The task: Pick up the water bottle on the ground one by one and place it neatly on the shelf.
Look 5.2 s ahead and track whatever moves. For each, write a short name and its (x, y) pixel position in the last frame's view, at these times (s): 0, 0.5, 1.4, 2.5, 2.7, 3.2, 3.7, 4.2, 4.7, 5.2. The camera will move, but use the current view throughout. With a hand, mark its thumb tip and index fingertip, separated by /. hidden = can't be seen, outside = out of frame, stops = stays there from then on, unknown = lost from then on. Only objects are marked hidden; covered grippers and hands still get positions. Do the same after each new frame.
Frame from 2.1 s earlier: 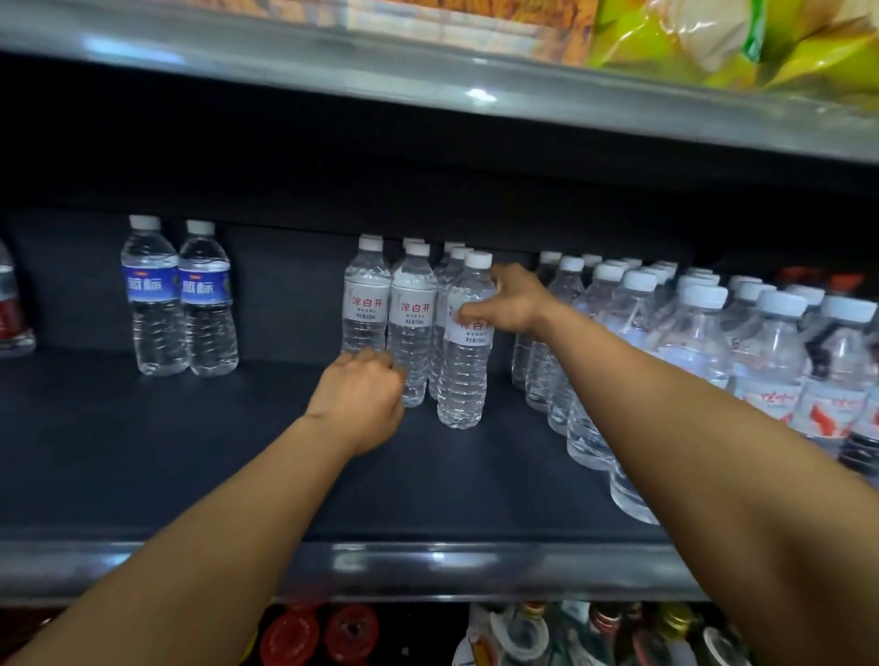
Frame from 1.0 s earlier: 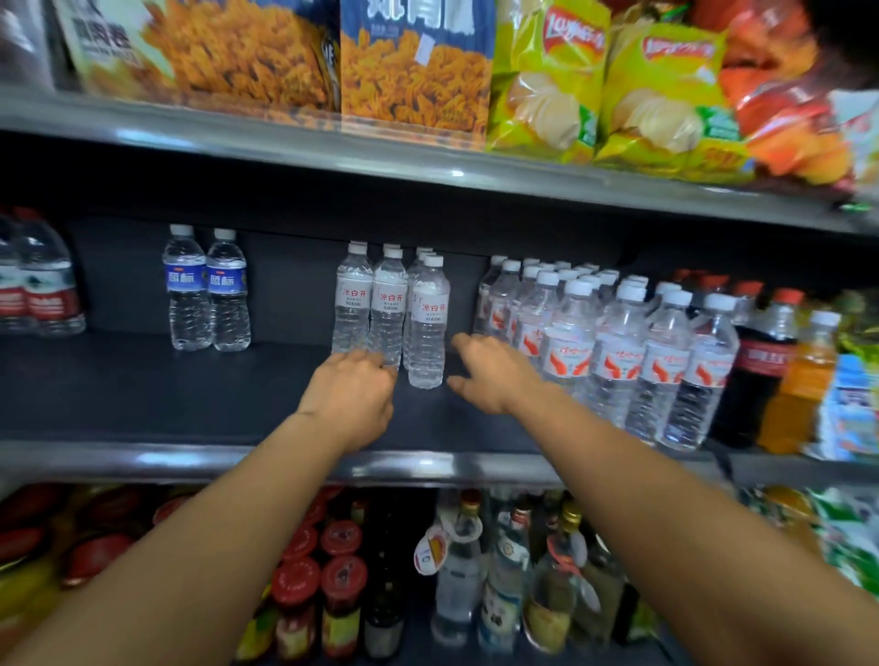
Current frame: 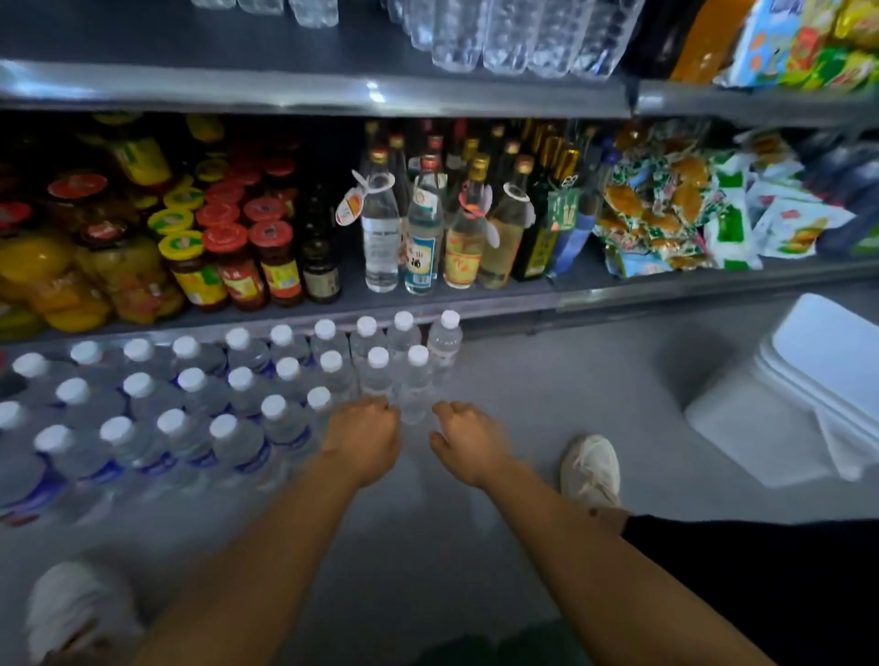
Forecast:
clear water bottle with white label: (416, 383) (416, 383) (421, 403) outside outside outside outside outside outside outside
left hand: (392, 422)/(388, 415) (397, 442)/(392, 435) (384, 419)/(383, 411) outside outside outside outside outside outside (241, 32)/(240, 21)
right hand: (434, 430)/(439, 408) (421, 407)/(439, 376) (407, 406)/(431, 378) outside outside outside outside outside outside (319, 86)/(341, 49)

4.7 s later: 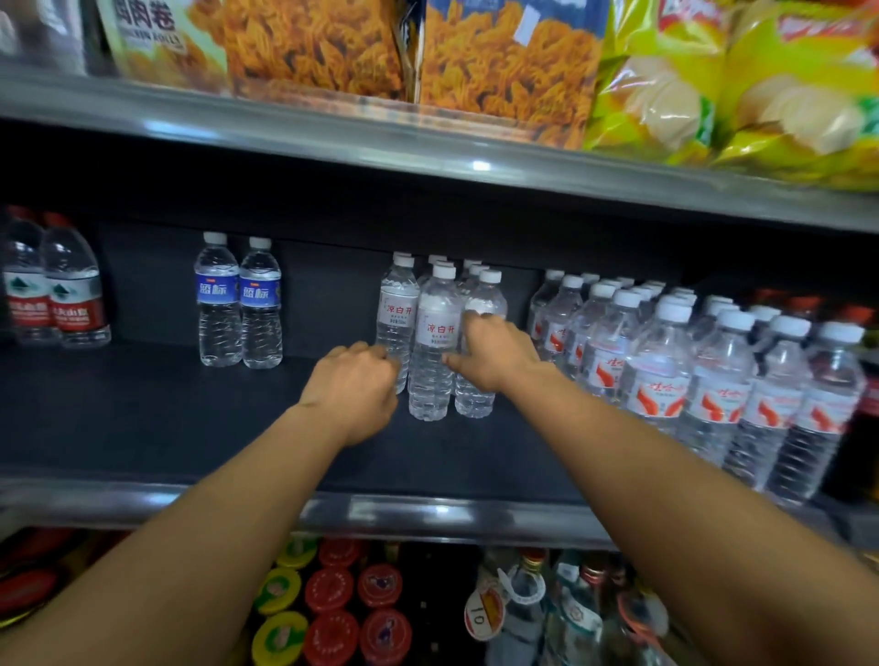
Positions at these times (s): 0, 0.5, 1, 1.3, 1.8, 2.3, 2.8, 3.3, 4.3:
clear water bottle with white label: outside outside outside outside outside outside outside outside (379, 336)
left hand: (395, 379)/(391, 369) (479, 558)/(469, 526) outside outside outside outside outside (458, 653)/(438, 598) (328, 384)/(325, 368)
right hand: (444, 355)/(468, 327) (545, 605)/(561, 544) outside outside outside outside outside (597, 607)/(611, 509) (367, 324)/(384, 299)

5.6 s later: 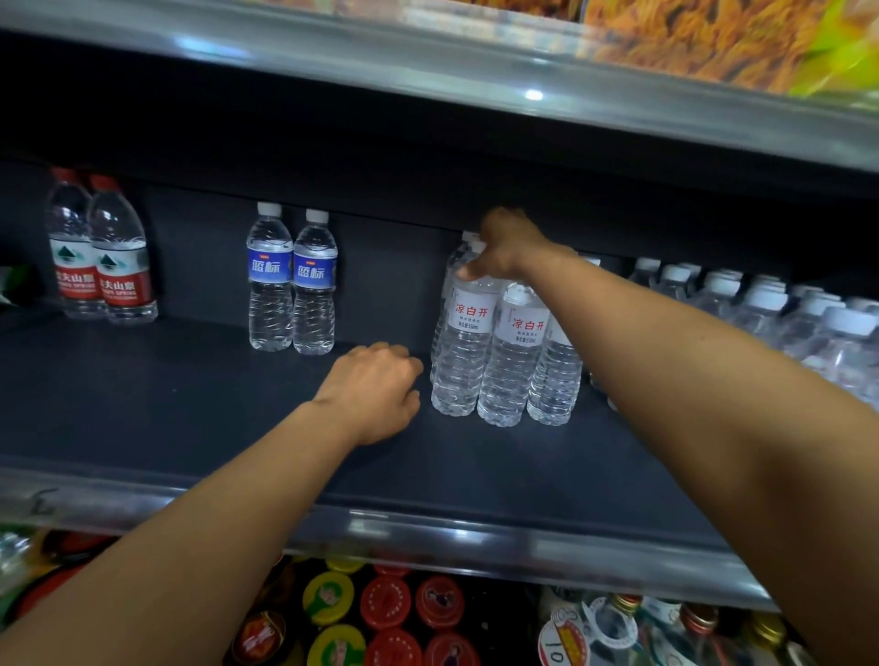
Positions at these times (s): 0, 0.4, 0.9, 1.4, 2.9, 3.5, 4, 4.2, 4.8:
clear water bottle with white label: outside outside outside outside outside outside outside outside (667, 417)
left hand: (424, 380)/(421, 361) (461, 378)/(454, 367) (466, 388)/(460, 377) (470, 389)/(462, 376) outside outside outside outside (572, 452)/(548, 420)
right hand: (458, 273)/(480, 237) (510, 274)/(516, 255) (507, 270)/(512, 247) (528, 283)/(544, 259) outside outside outside outside (742, 293)/(754, 281)

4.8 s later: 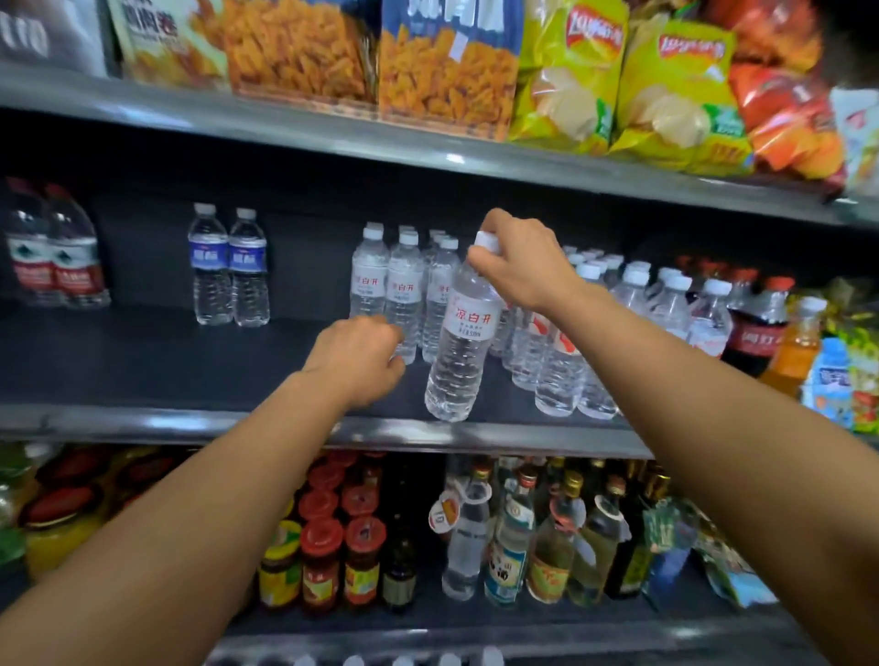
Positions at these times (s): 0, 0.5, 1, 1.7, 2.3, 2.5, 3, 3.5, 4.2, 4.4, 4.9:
clear water bottle with white label: (464, 330) (454, 316) (452, 315) (452, 323) stops
clear water bottle with white label: outside outside outside outside outside outside outside outside (476, 609) (465, 473) (420, 310)
left hand: (400, 349)/(393, 336) (395, 351)/(389, 348) (403, 351)/(398, 341) (420, 449)/(414, 433) outside outside outside outside (420, 597)/(410, 578) (406, 452)/(398, 439) (386, 334)/(379, 329)
right hand: (474, 250)/(490, 244) (449, 258)/(459, 255) (446, 255)/(457, 240) (450, 461)/(455, 439) outside outside outside outside (478, 541)/(502, 531) (468, 394)/(491, 390) (420, 240)/(435, 239)

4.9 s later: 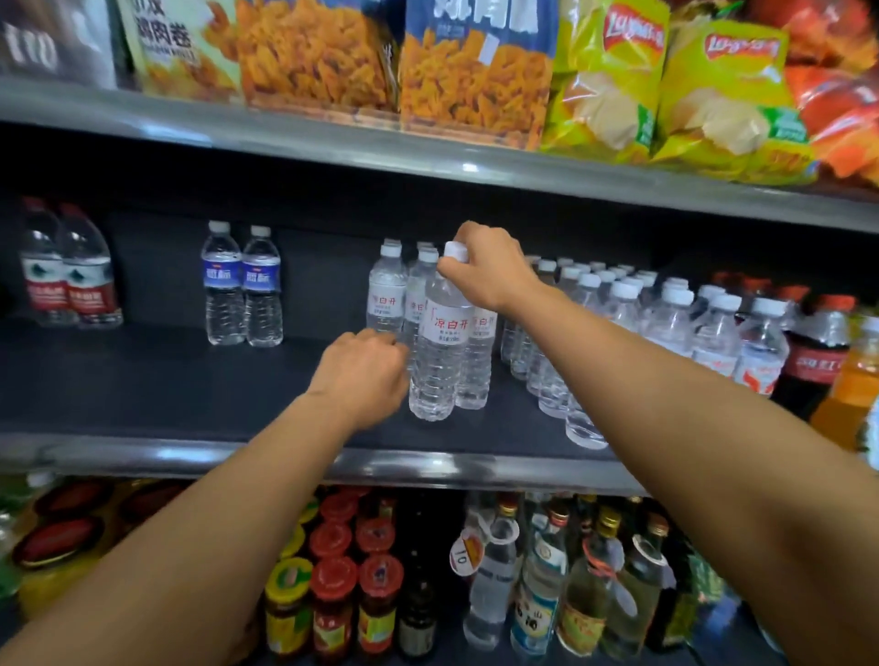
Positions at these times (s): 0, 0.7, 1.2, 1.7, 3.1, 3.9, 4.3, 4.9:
clear water bottle with white label: outside outside outside outside outside outside (427, 454) (383, 332)
left hand: (407, 360)/(398, 354) (388, 367)/(384, 365) (398, 367)/(394, 361) (442, 556)/(434, 526) outside outside (347, 465)/(340, 439) (334, 367)/(332, 356)
right hand: (443, 259)/(459, 257) (429, 269)/(443, 258) (441, 298)/(455, 273) (487, 582)/(486, 539) outside (461, 659)/(468, 612) (428, 355)/(433, 329) (377, 255)/(384, 240)

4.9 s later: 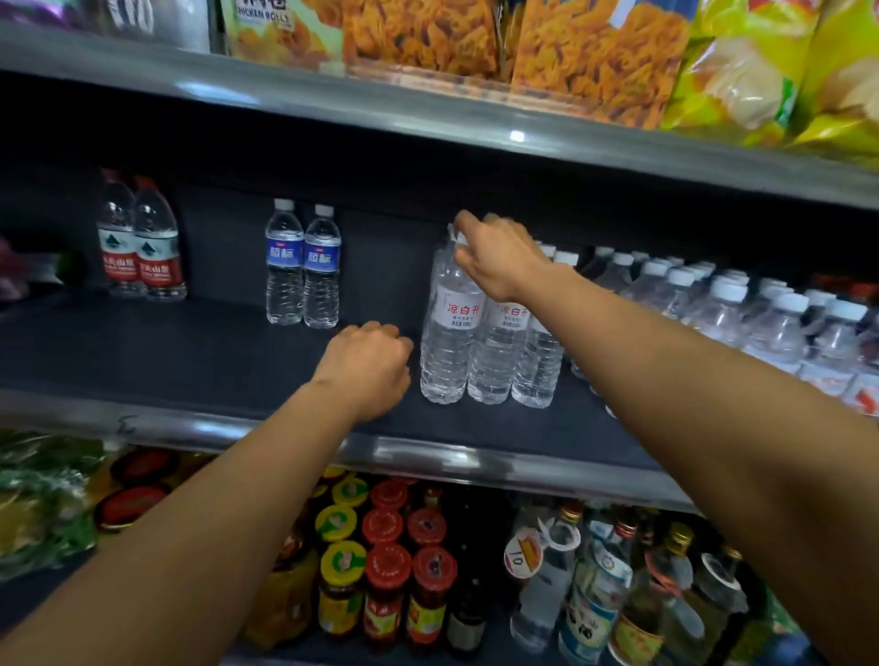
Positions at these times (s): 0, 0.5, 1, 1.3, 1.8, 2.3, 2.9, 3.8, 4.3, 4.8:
clear water bottle with white label: outside outside outside outside outside outside outside outside (661, 473) (588, 352)
left hand: (410, 357)/(405, 345) (402, 366)/(398, 356) (406, 368)/(403, 357) (439, 404)/(432, 392) outside outside outside outside (572, 503)/(550, 480) (537, 423)/(524, 408)
right hand: (459, 240)/(464, 224) (457, 244)/(463, 230) (464, 252)/(478, 237) (493, 364)/(498, 341) outside outside outside outside (658, 418)/(746, 446) (580, 313)/(633, 324)

